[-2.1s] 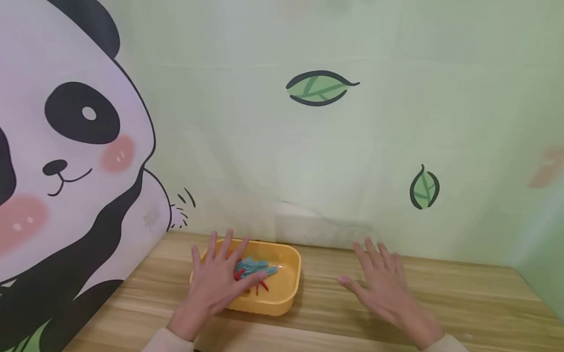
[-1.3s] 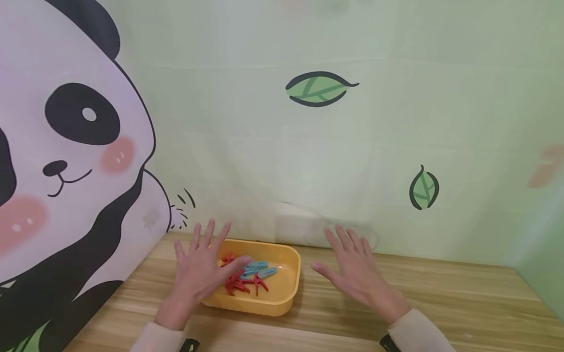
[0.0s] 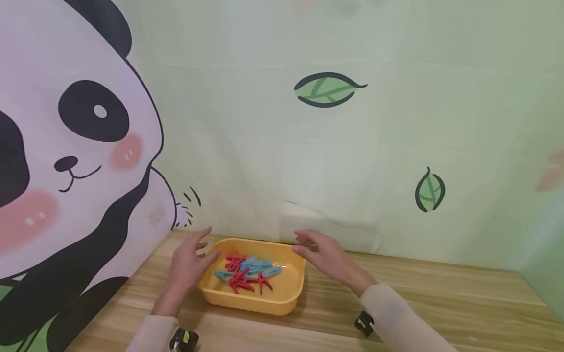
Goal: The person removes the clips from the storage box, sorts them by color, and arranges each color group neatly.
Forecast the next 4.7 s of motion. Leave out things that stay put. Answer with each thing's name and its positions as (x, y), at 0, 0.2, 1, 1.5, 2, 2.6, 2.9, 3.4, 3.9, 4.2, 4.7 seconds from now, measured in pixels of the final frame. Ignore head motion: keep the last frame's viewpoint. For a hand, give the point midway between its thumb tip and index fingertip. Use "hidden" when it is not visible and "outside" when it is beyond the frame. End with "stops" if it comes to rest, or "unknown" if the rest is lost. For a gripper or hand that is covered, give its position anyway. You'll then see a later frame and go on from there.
blue plastic clothespin: (272, 271) (272, 271) (272, 271) (272, 271) (267, 272) (267, 272) (265, 266) (276, 257) (296, 248) (311, 246) (328, 249)
left hand: (217, 234) (213, 237) (212, 243) stops
right hand: (289, 236) (285, 237) (271, 249) (268, 258) (265, 262) (266, 266) (266, 261) (274, 253) (294, 246) (306, 245) (322, 248)

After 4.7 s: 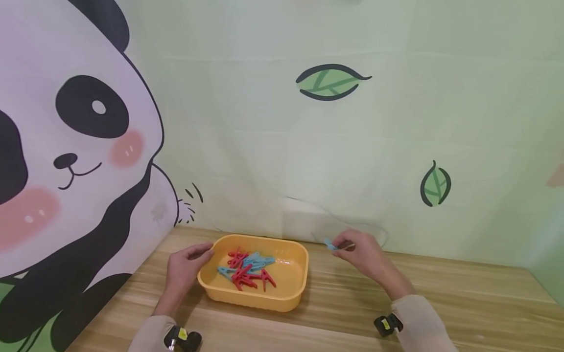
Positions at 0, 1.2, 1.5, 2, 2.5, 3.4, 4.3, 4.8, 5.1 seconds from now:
blue plastic clothespin: (331, 245) (336, 269) stops
right hand: (326, 245) (332, 264) (334, 265) (332, 259) (331, 261) (329, 260) (330, 260) (330, 259) (328, 251)

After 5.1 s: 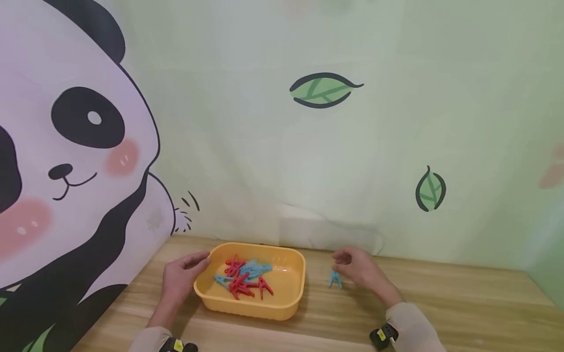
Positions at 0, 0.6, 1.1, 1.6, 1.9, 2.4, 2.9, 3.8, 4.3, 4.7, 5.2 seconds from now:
blue plastic clothespin: (263, 269) (263, 269) (263, 269) (263, 269) (261, 270) (258, 270) (259, 268) (280, 258) (309, 258) (331, 258) (344, 259)
right hand: (325, 257) (288, 249) (271, 253) (264, 261) (260, 262) (261, 264) (261, 264) (281, 253) (309, 252) (327, 253) (341, 254)

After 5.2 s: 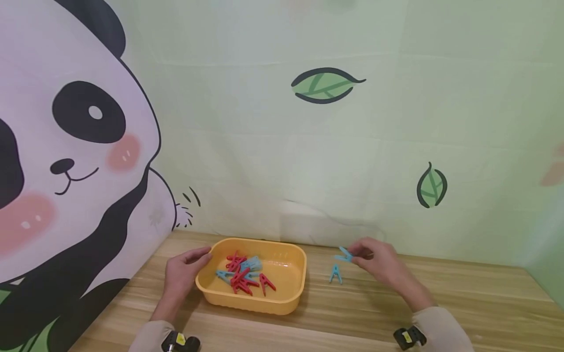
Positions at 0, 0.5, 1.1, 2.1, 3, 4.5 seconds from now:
blue plastic clothespin: (345, 255) (353, 261) (360, 274) stops
right hand: (342, 250) (348, 256) (353, 266) (354, 263) (350, 264) (349, 262)

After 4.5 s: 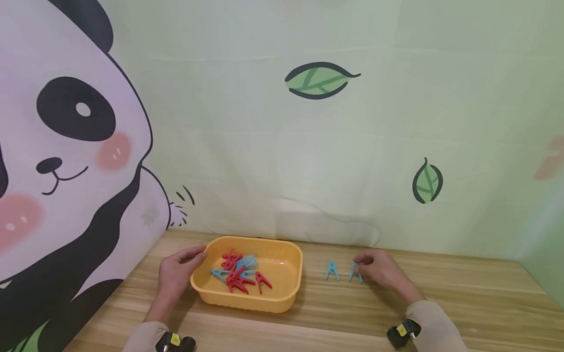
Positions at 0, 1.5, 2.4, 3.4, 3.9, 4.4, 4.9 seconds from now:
blue plastic clothespin: (247, 273) (247, 273) (247, 273) (245, 273) (246, 273) (247, 263) (256, 255)
right hand: (345, 259) (287, 245) (247, 259) (246, 266) (246, 266) (248, 258) (256, 249)

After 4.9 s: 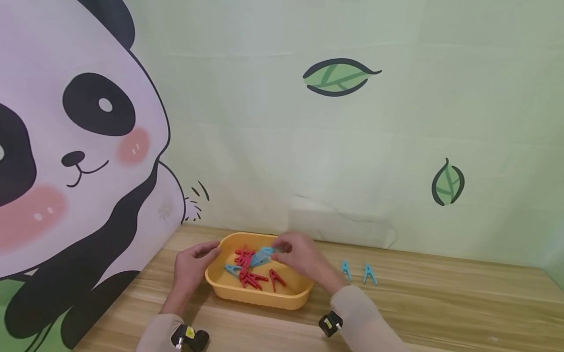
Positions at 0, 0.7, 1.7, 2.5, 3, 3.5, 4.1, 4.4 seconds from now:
blue plastic clothespin: (269, 252) (306, 250) (356, 254) (381, 258) (388, 263) (387, 271) (389, 275) (389, 275)
right hand: (269, 246) (303, 246) (350, 251) (371, 253) (380, 259) (379, 265) stops

